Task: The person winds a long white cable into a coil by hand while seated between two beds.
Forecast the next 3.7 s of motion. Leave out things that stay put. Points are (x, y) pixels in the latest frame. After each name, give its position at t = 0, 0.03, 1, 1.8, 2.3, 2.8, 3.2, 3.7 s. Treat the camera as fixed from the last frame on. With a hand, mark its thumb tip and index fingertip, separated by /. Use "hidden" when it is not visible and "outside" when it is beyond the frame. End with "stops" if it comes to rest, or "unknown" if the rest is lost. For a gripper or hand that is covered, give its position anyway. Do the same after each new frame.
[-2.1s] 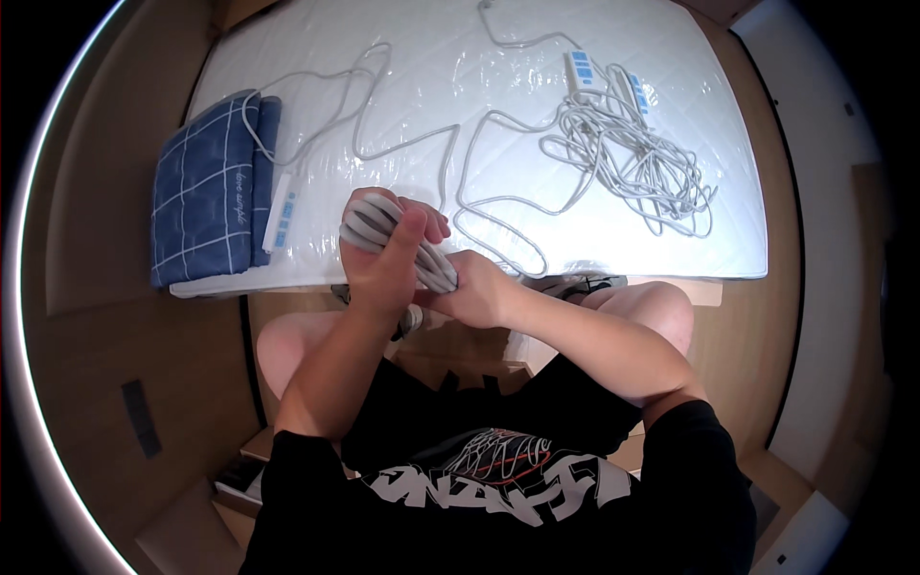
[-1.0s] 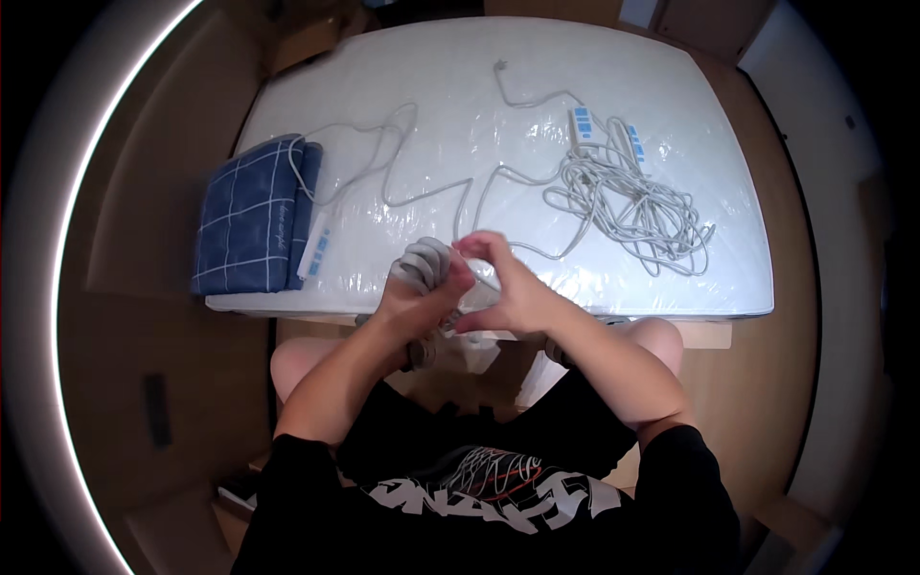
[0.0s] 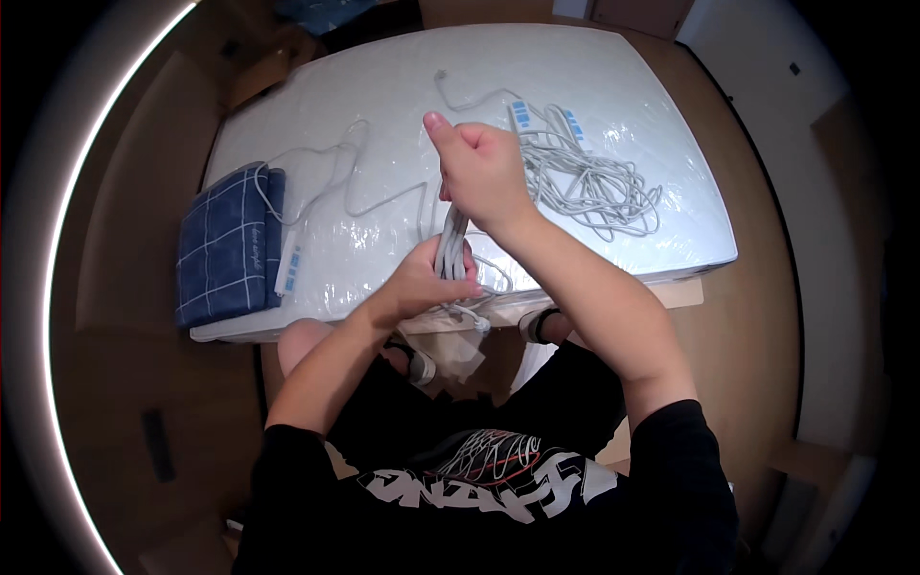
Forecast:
long white power strip cable: (453, 241) (451, 238) (397, 184) (389, 246) (323, 263) (312, 178) (390, 188) (440, 212)
left hand: (478, 279)/(467, 264) (478, 275)/(468, 261) (410, 179)/(409, 202) (395, 264)/(403, 283) (320, 310)/(320, 305) (333, 193)/(334, 181) (389, 192)/(415, 185) (441, 252)/(445, 257)
right hand: (429, 121)/(450, 174) (430, 116)/(451, 169) (429, 219)/(425, 236) (415, 283)/(423, 268) (415, 263)/(412, 259) (488, 245)/(510, 212) (480, 221)/(486, 216) (491, 201)/(491, 199)

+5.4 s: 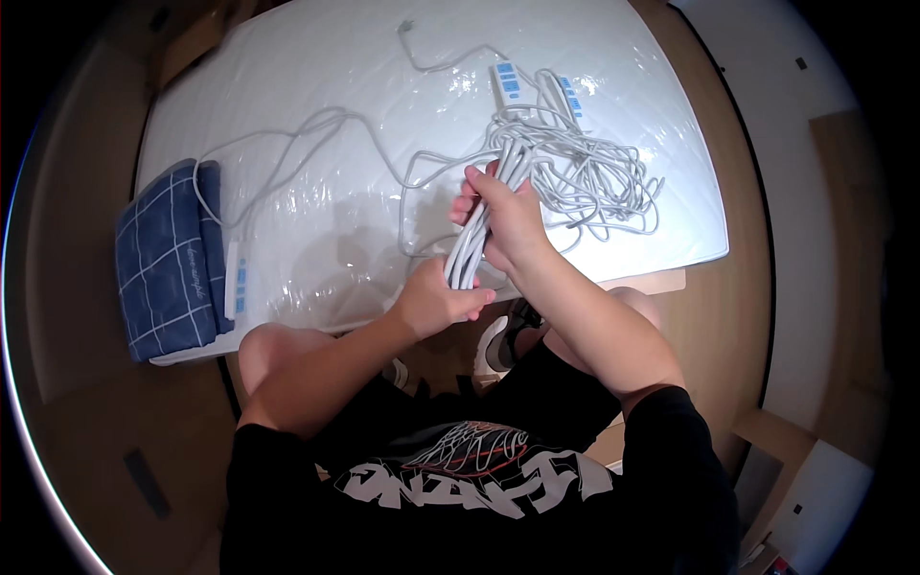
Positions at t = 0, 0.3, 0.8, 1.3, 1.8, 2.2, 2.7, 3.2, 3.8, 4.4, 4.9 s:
long white power strip cable: (474, 237) (485, 235) (464, 253) (394, 248) (403, 249) (392, 232) (389, 219) (380, 198) (368, 196) (369, 195) (456, 232)
left hand: (491, 296)/(477, 289) (498, 304)/(486, 298) (469, 255)/(454, 189) (390, 183)/(386, 186) (419, 190)/(395, 191) (387, 175)/(369, 186) (378, 174)/(368, 169) (403, 170)/(398, 188) (397, 170)/(383, 198) (418, 203)/(422, 194) (493, 258)/(476, 262)
right hand: (467, 169)/(480, 176) (479, 171)/(486, 176) (431, 235)/(436, 220) (468, 218)/(488, 177) (424, 253)/(412, 203) (408, 289)/(430, 210) (409, 271)/(415, 252) (402, 279)/(404, 256) (397, 266)/(404, 236) (401, 272)/(401, 224) (435, 162)/(437, 161)

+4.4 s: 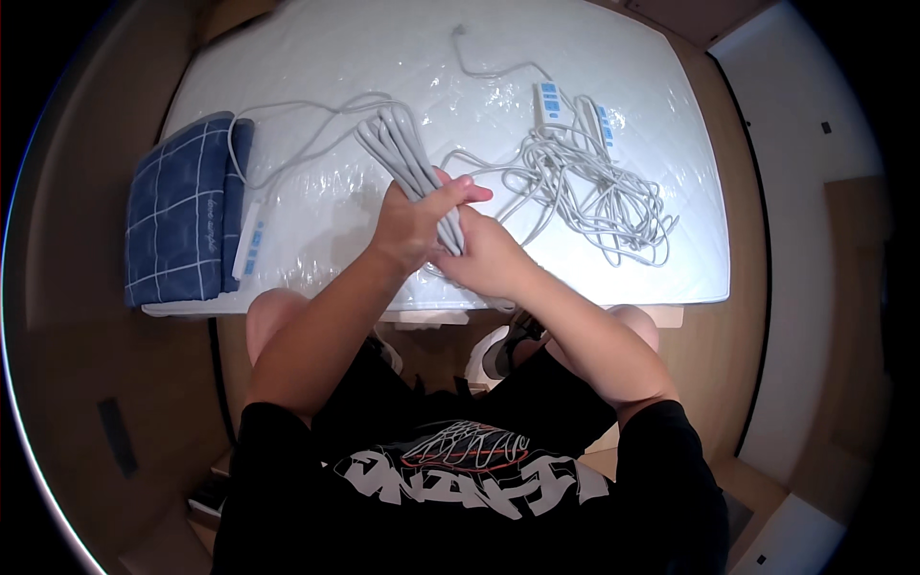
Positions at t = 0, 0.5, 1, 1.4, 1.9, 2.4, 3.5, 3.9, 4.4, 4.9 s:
long white power strip cable: (417, 175) (496, 225) (500, 214) (402, 164) (462, 206) (481, 238) (484, 264) (473, 257) (479, 267) (471, 260)
left hand: (466, 191)/(468, 184) (524, 256)/(507, 258) (508, 277)/(495, 269) (434, 172)/(425, 194) (484, 254)/(479, 234) (484, 283)/(482, 281) (488, 309)/(484, 302) (466, 303)/(452, 290) (479, 317)/(469, 308) (465, 316)/(449, 307)
right hand: (433, 255)/(438, 210) (492, 155)/(491, 155) (512, 132)/(513, 132) (476, 262)/(477, 269) (497, 251)/(497, 247) (536, 227)/(528, 172) (511, 235)/(513, 224) (505, 229)/(504, 221) (517, 243)/(511, 233) (512, 231)/(507, 226)

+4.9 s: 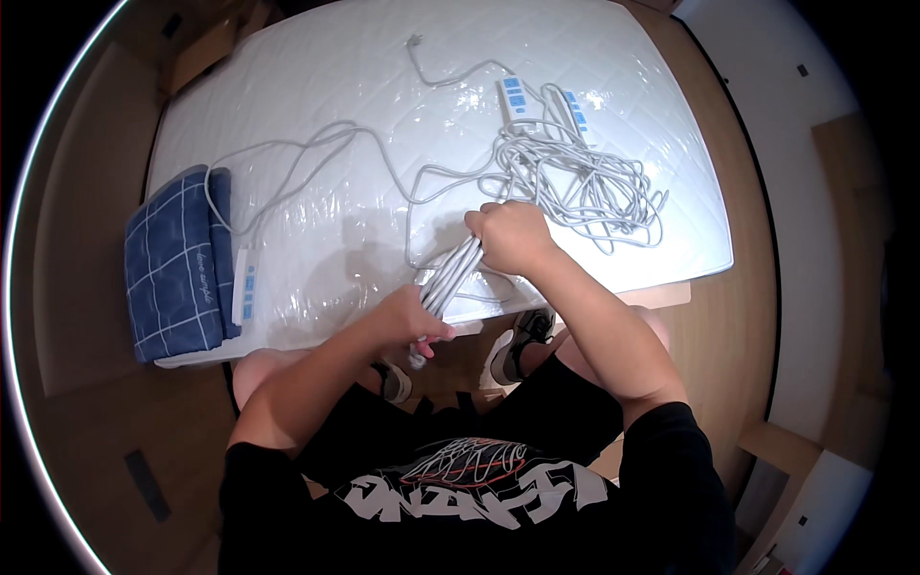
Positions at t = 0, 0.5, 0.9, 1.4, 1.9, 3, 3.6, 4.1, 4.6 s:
long white power strip cable: (451, 276) (458, 270) (450, 307) (411, 254) (408, 232) (450, 269) (465, 264) (464, 244) (462, 244)
left hand: (453, 334)/(437, 326) (455, 330)/(443, 318) (468, 314)/(477, 306) (439, 260)/(439, 271) (447, 244)/(434, 231) (486, 302)/(481, 284) (483, 320)/(478, 296) (467, 274)/(461, 255) (476, 276)/(462, 257)
right hand: (489, 240)/(484, 235) (493, 232)/(491, 229) (465, 243)/(471, 242) (459, 225)/(462, 198) (438, 235)/(415, 231) (417, 275)/(418, 219) (447, 234)/(453, 217) (447, 221)/(448, 168) (449, 175)/(456, 178)

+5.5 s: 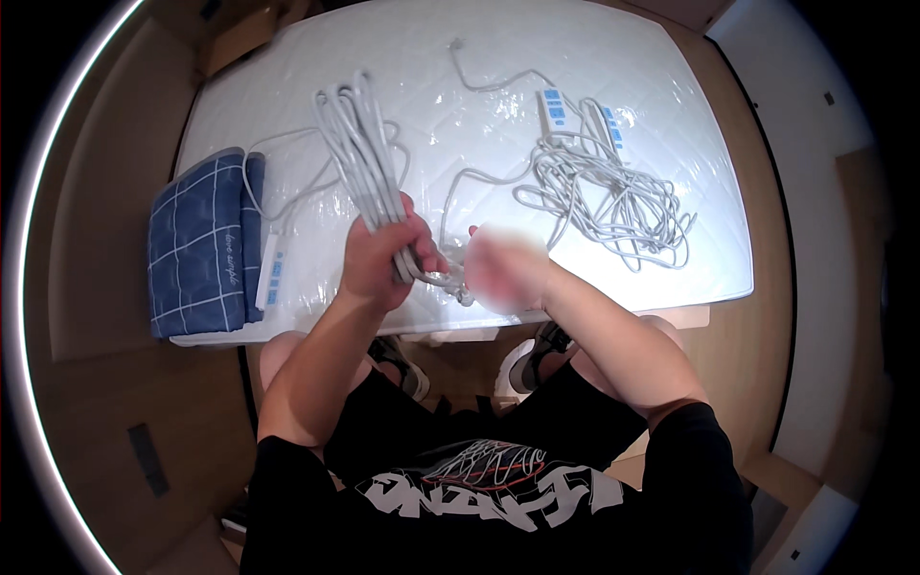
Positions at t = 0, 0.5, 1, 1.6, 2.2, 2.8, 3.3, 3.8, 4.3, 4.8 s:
long white power strip cable: (371, 180) (420, 204) (462, 227) (495, 239) (498, 243) (498, 249) (499, 246) (505, 246) (494, 261) (459, 275)
left hand: (412, 223)/(410, 211) (449, 251)/(452, 235) (474, 279)/(489, 264) (494, 310)/(505, 299) (491, 308)/(501, 295) (500, 309)/(500, 297) (499, 303)/(493, 306) (522, 308)/(510, 296) (521, 302)/(506, 244) (472, 348)/(478, 338)
right hand: (473, 233)/(472, 260) (489, 219)/(506, 200) (483, 224)/(482, 213) (508, 205)/(482, 194) (511, 188)/(491, 193) (494, 201)/(496, 200) (497, 193)/(494, 194) (499, 195)/(508, 197) (470, 233)/(486, 216) (508, 179)/(477, 168)

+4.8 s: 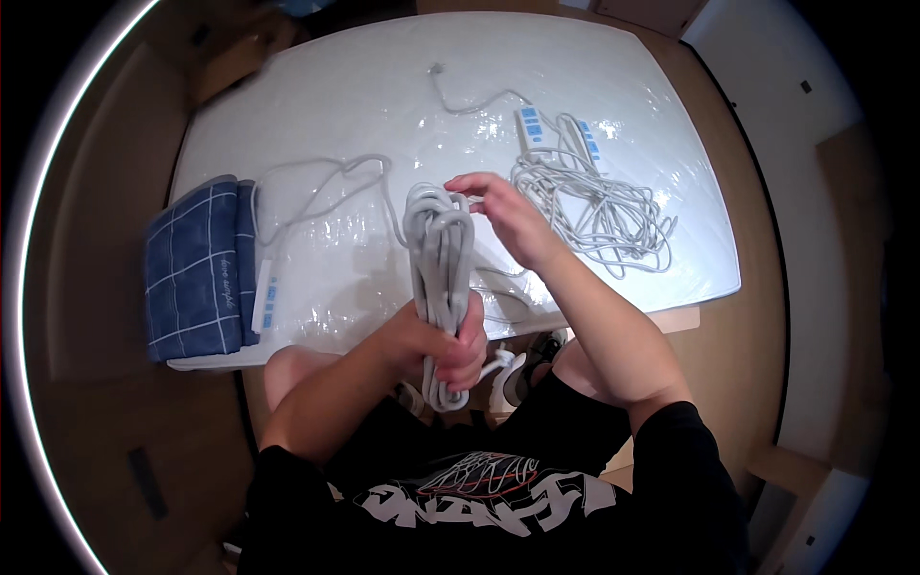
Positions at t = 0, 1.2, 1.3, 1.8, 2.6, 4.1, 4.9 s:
long white power strip cable: (443, 287) (419, 292) (438, 299) (488, 274) (378, 212) (458, 265) (485, 305)
left hand: (456, 352)/(463, 343) (451, 327)/(457, 297) (465, 336)/(473, 312) (493, 333)/(498, 294) (419, 266)/(419, 253) (474, 324)/(479, 296) (499, 372)/(504, 359)
right hand: (486, 196)/(456, 188) (434, 312)/(442, 262) (437, 331)/(467, 235) (471, 263)/(483, 212) (455, 255)/(467, 295) (439, 225)/(438, 199) (461, 264)/(473, 258)

